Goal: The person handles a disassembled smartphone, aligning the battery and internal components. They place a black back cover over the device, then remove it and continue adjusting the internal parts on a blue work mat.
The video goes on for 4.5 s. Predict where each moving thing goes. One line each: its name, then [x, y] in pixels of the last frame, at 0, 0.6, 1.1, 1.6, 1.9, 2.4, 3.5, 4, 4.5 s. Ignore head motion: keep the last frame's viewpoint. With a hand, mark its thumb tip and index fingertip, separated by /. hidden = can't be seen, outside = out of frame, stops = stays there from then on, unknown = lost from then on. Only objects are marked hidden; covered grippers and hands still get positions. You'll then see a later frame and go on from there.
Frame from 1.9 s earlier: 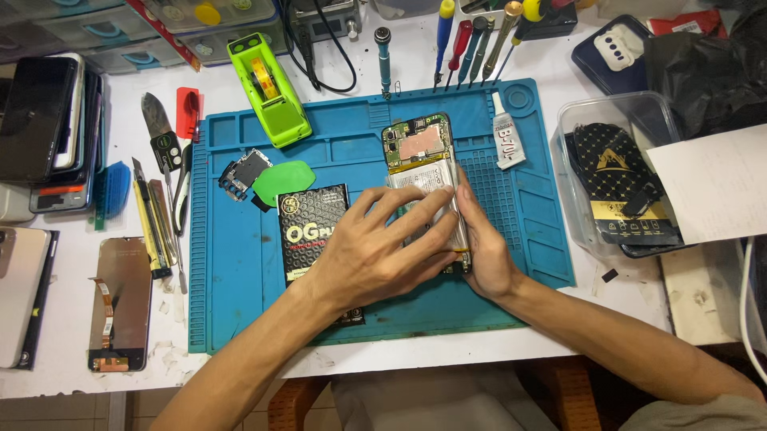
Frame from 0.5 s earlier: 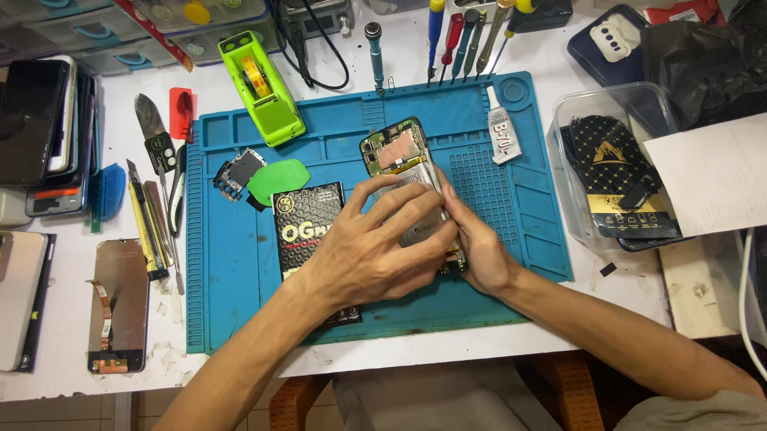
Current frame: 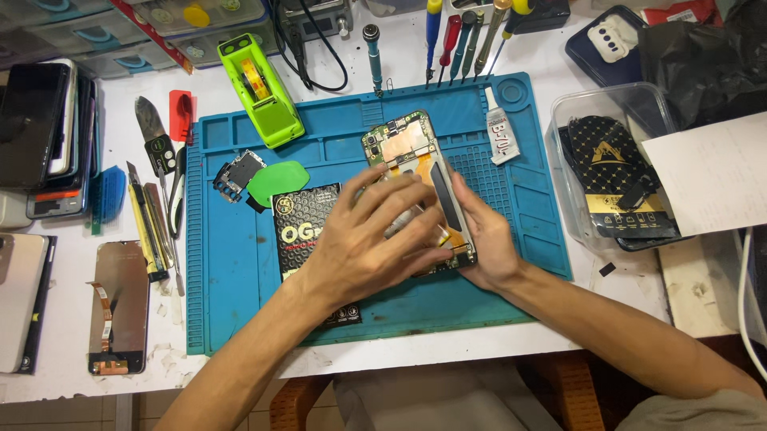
disassembled smartphone: [424, 192] [424, 190] [408, 223] [404, 222] [405, 219] [406, 213] [412, 206] [413, 203] [415, 199]
silver phone battery: [405, 213] [389, 199] [411, 231] [406, 229] [396, 228] [407, 221] [414, 221] [418, 219] [420, 216]
left hand: [452, 251]/[445, 219] [356, 173]/[357, 172] [392, 199]/[389, 188] [386, 202]/[381, 193] [374, 200]/[364, 195] [416, 233]/[380, 185] [410, 217]/[396, 177] [417, 217]/[405, 171] [423, 214]/[400, 167]
right hand: [462, 181]/[421, 155] [459, 179]/[417, 157] [424, 206]/[386, 194] [425, 204]/[387, 187] [425, 199]/[388, 178] [428, 195]/[389, 179] [442, 193]/[399, 174] [446, 194]/[408, 164] [451, 197]/[414, 164]

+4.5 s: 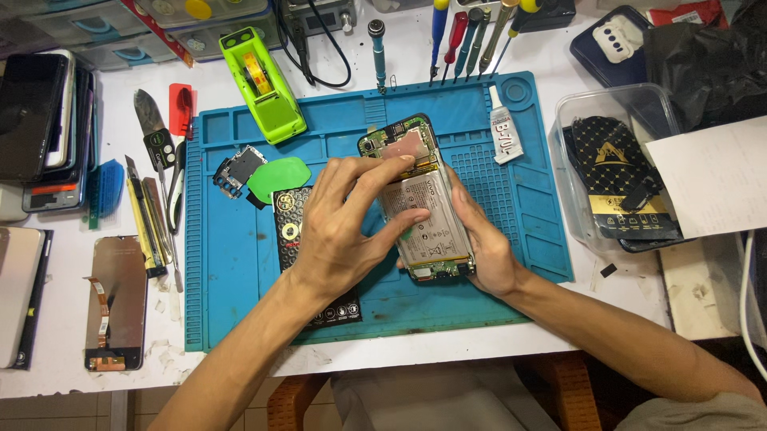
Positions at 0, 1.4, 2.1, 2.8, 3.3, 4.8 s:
disassembled smartphone: [421, 199] [412, 201] [415, 201] [421, 195] [430, 188] [445, 181]
silver phone battery: [425, 215] [415, 217] [420, 217] [424, 209] [434, 203] [446, 199]
left hand: [428, 214]/[406, 166] [416, 205]/[386, 137] [426, 236]/[432, 169] [455, 318]/[465, 241] [377, 224]/[405, 192] [420, 205]/[406, 227]
right hand: [457, 197]/[419, 163] [427, 210]/[409, 166] [427, 209]/[415, 156] [473, 175]/[422, 162] [447, 203]/[427, 152] [470, 202]/[463, 143]

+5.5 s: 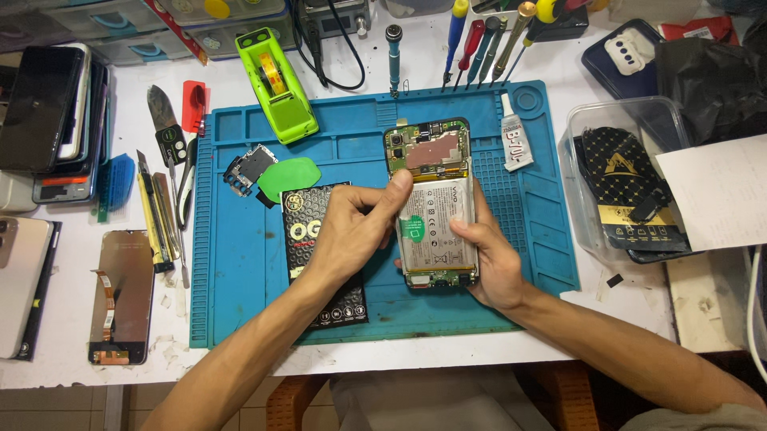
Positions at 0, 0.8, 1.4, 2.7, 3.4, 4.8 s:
disassembled smartphone: [433, 204] [448, 192] [456, 189] [413, 223] stops
silver phone battery: [435, 224] [448, 209] [456, 207] [420, 243] stops
left hand: [408, 182]/[390, 251] [458, 232]/[421, 220] [448, 227]/[428, 217] [411, 212]/[393, 175] [415, 203]/[401, 174] [408, 198]/[390, 154]
right hand: [454, 235]/[437, 177] [472, 219]/[469, 159] [469, 213]/[476, 152] [430, 258]/[413, 202] [432, 255]/[411, 196] [427, 253]/[404, 190]

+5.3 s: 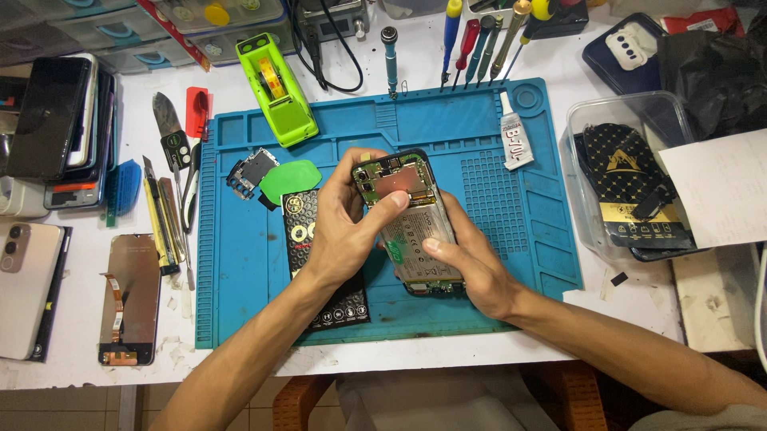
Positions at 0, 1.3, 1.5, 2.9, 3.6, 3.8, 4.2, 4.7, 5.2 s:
disassembled smartphone: [411, 221] [411, 221] [410, 221] [431, 291] [412, 313] [408, 323] [417, 336] [411, 298] [412, 277]
silver phone battery: [418, 241] [418, 240] [417, 240] [445, 285] hidden hidden hidden hidden hidden
left hand: [403, 199]/[391, 169] [400, 200]/[381, 158] [410, 203]/[378, 148] [395, 294]/[405, 275] [398, 317]/[411, 301] [398, 325]/[410, 311] [410, 334]/[417, 327] [406, 296]/[418, 292] [409, 279]/[421, 272]
right hand: [422, 256]/[401, 190] [426, 249]/[402, 190] [420, 258]/[398, 197] [437, 280]/[407, 286] [420, 313]/[369, 329] [439, 312]/[367, 325] [446, 346]/[377, 347] [434, 305]/[377, 302] [432, 285]/[379, 276]

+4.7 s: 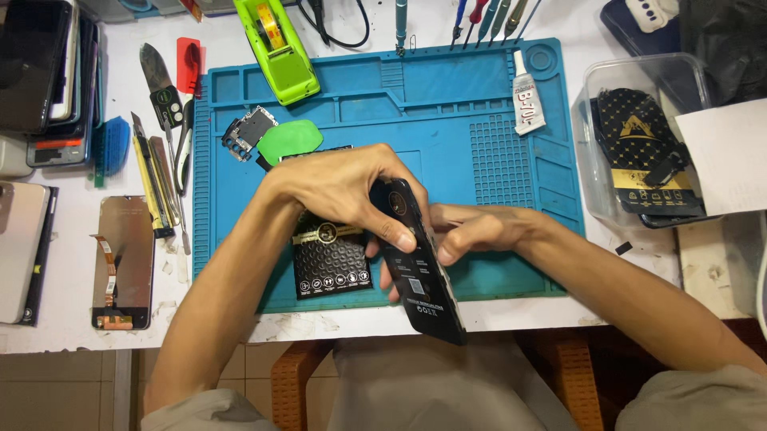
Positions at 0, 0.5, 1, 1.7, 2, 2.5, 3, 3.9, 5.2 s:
disassembled smartphone: [418, 260] [420, 239] [424, 235] [431, 235] [430, 235] [427, 237] [427, 237] [428, 236] [415, 157]
left hand: [415, 256]/[426, 255] [418, 239]/[429, 234] [421, 230]/[431, 225] [430, 230]/[435, 226] [428, 230]/[433, 228] [429, 232]/[432, 227] [430, 230]/[432, 227] [429, 231]/[432, 227] [417, 49]/[388, 26]
right hand: [442, 267]/[381, 265] [439, 248]/[383, 241] [446, 245]/[388, 239] [455, 246]/[396, 240] [454, 246]/[394, 242] [458, 248]/[399, 242] [462, 248]/[394, 245] [461, 247]/[400, 242] [417, 208]/[376, 186]

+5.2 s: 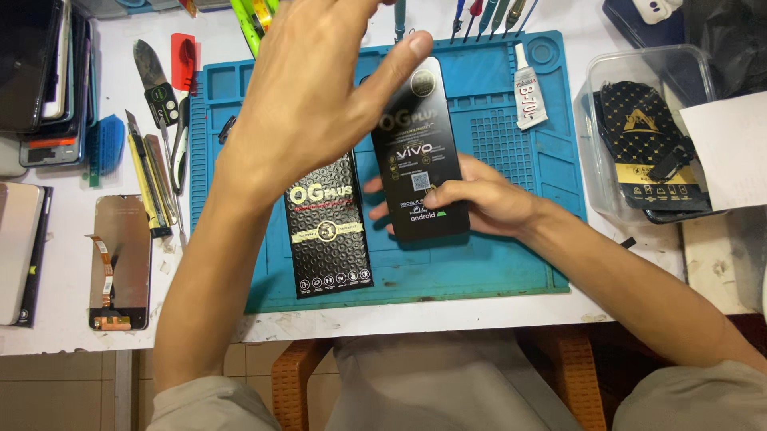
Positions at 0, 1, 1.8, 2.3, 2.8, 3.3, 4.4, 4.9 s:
disassembled smartphone: [418, 153] [438, 131] [446, 126] [450, 119] [453, 114] [408, 126] [313, 84] [385, 143]
silver phone battery: hidden hidden hidden hidden hidden [411, 143] [316, 96] [385, 156]
black OG Plus box: [327, 220] [327, 220] [327, 220] [327, 220] [327, 220] [327, 220] [318, 232] [418, 221]
left hand: [422, 40]/[393, 16] [458, 211]/[465, 202] [445, 200]/[449, 197] [452, 209]/[433, 193] [455, 205]/[439, 131] [394, 139]/[406, 123] [276, 87]/[265, 99] [363, 143]/[368, 141]
right hand: [420, 205]/[378, 183] [443, 173]/[396, 143] [455, 176]/[406, 131] [455, 170]/[411, 125] [433, 206]/[432, 130] [433, 175]/[438, 81] [329, 209]/[320, 121] [440, 159]/[441, 126]

